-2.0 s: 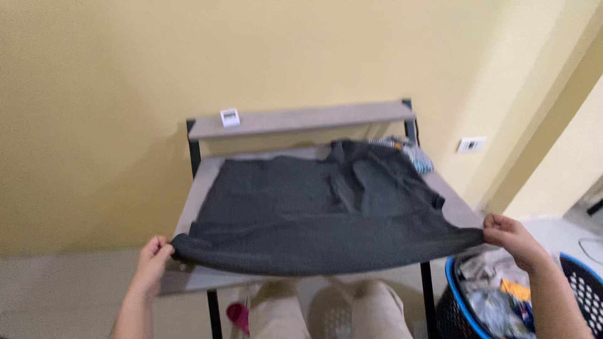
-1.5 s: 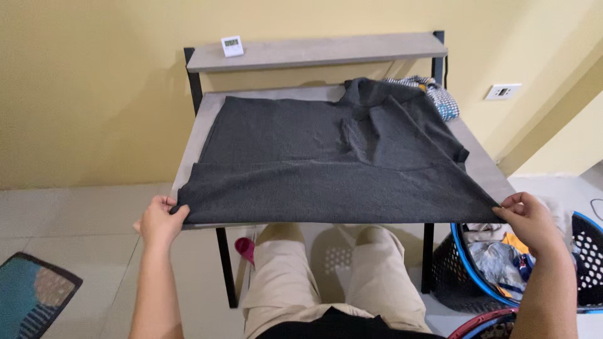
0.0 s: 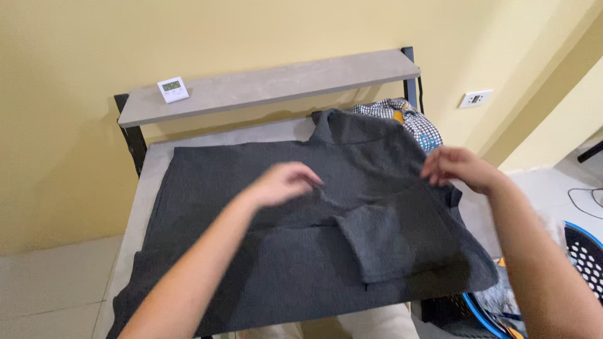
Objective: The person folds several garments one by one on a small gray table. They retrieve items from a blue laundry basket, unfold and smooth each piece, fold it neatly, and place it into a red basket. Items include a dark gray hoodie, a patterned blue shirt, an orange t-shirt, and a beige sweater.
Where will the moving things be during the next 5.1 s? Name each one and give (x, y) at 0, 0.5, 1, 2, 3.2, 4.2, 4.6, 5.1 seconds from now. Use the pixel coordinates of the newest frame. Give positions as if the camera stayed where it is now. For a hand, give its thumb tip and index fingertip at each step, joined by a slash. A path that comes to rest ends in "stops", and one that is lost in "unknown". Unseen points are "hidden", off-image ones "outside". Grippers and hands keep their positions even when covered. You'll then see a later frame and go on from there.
dark gray shirt: (301, 226) (311, 222) (297, 214) (311, 255) (291, 259) (311, 256) (262, 273) (321, 269)
left hand: (308, 189)/(317, 182) (202, 170)/(204, 154) (129, 149)/(125, 141) (192, 277)/(171, 266) (386, 279)/(381, 237) (175, 292)/(145, 295) (78, 258)/(105, 238) (396, 266)/(356, 211)
right hand: (435, 166)/(427, 166) (389, 129)/(403, 125) (430, 89)/(429, 92) (423, 219)/(438, 198) (388, 173)/(389, 173) (402, 248)/(410, 219) (342, 275)/(353, 239) (412, 224)/(382, 226)

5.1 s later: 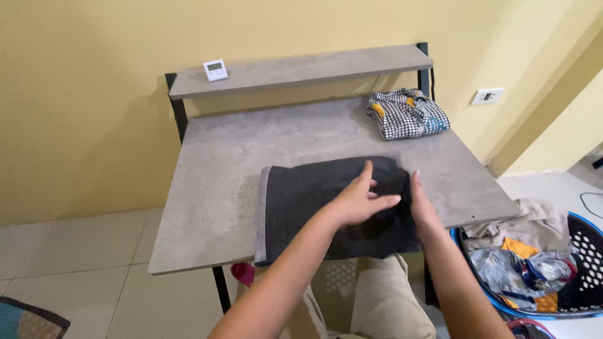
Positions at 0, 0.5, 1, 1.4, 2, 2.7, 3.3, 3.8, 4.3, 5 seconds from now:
dark gray shirt: (334, 207) (339, 208) (315, 207) (340, 205) (368, 210) outside outside outside stops
blue patterned shirt with red collar: (518, 273) (518, 273) (518, 273) (518, 273) (518, 273) (518, 273) (518, 273) (518, 273) (518, 273) (510, 248)
left hand: (396, 200)/(366, 164) (281, 208)/(257, 201) (279, 171)/(267, 159) (374, 189)/(351, 164) (366, 193)/(357, 190) outside outside outside (480, 277)/(481, 261) (480, 252)/(479, 233)
right hand: (412, 177)/(387, 183) (400, 194)/(412, 171) (313, 228)/(311, 198) (381, 182)/(370, 182) (400, 219)/(395, 193) outside outside outside (493, 278)/(494, 275) (505, 256)/(506, 254)

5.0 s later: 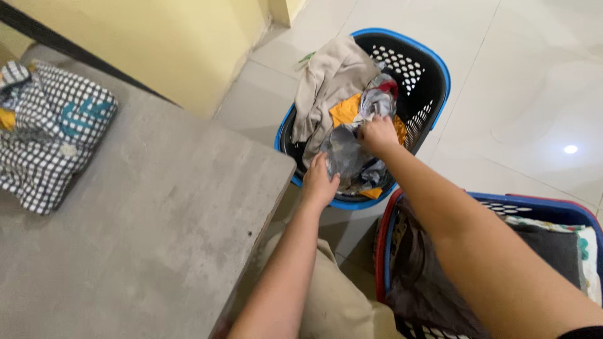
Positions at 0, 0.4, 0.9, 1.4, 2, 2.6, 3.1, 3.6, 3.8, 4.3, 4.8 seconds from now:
blue patterned shirt with red collar: (358, 141) (370, 181) outside outside outside outside outside outside outside outside outside
left hand: (337, 174)/(323, 152) (349, 192)/(349, 179) outside/(293, 308) outside outside outside outside outside outside outside outside
right hand: (360, 142)/(361, 137) (366, 176)/(355, 155) (547, 271)/(532, 181) (339, 67)/(275, 94) outside outside outside outside outside outside outside

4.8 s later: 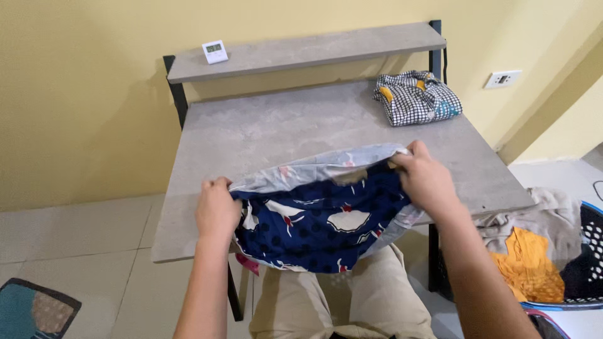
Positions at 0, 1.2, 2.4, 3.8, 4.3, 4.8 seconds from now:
blue patterned shirt with red collar: (318, 212) (323, 203) (328, 178) (318, 186) (319, 191) (320, 194)
left hand: (233, 201)/(228, 186) (257, 191)/(255, 191) (255, 176)/(246, 166) (316, 214)/(310, 211) (321, 222)/(314, 204) (286, 185)/(257, 170)
right hand: (399, 176)/(391, 164) (395, 219)/(404, 201) (346, 161)/(349, 157) (356, 200)/(371, 203) (369, 194)/(381, 195) (375, 185)/(369, 186)

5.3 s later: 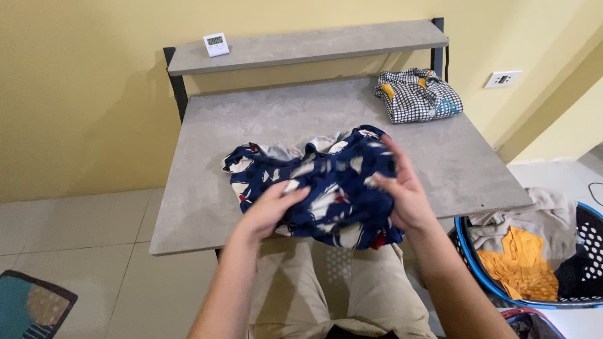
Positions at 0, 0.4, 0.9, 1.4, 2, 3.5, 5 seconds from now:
blue patterned shirt with red collar: (318, 188) (281, 178) (289, 189) (299, 188) (289, 186) (316, 194) (326, 87)
left hand: (304, 192)/(310, 186) (138, 162)/(124, 160) (304, 235)/(296, 213) (262, 176)/(266, 177) (283, 193)/(272, 188) (275, 191)/(272, 191) outside
right hand: (374, 179)/(384, 137) (288, 202)/(284, 154) (386, 188)/(394, 167) (409, 162)/(418, 174) (331, 202)/(344, 197) (452, 172)/(459, 180) outside

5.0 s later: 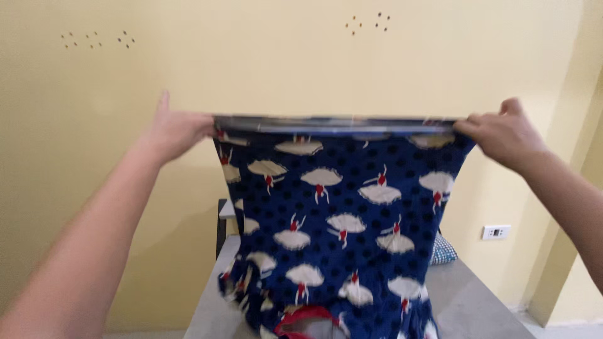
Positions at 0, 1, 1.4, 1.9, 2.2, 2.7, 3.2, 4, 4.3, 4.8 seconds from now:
blue patterned shirt with red collar: (334, 226) (328, 221) (333, 205) (343, 255) (332, 239) (311, 203) (305, 183) (312, 283) (305, 288) (336, 326)
left hand: (211, 131)/(214, 128) (202, 133)/(199, 134) (179, 106)/(177, 111) (353, 158)/(346, 151) (338, 105)/(336, 111) (211, 90)/(202, 94) (177, 116)/(181, 114) (210, 321)/(209, 318) (200, 309)/(201, 306) outside
right hand: (475, 127)/(454, 125) (477, 132)/(477, 134) (472, 118)/(487, 116) (348, 133)/(359, 117) (357, 196)/(352, 180) (409, 187)/(405, 185) (442, 112)/(433, 102) outside/(381, 325) outside/(387, 334) (489, 327)/(483, 333)

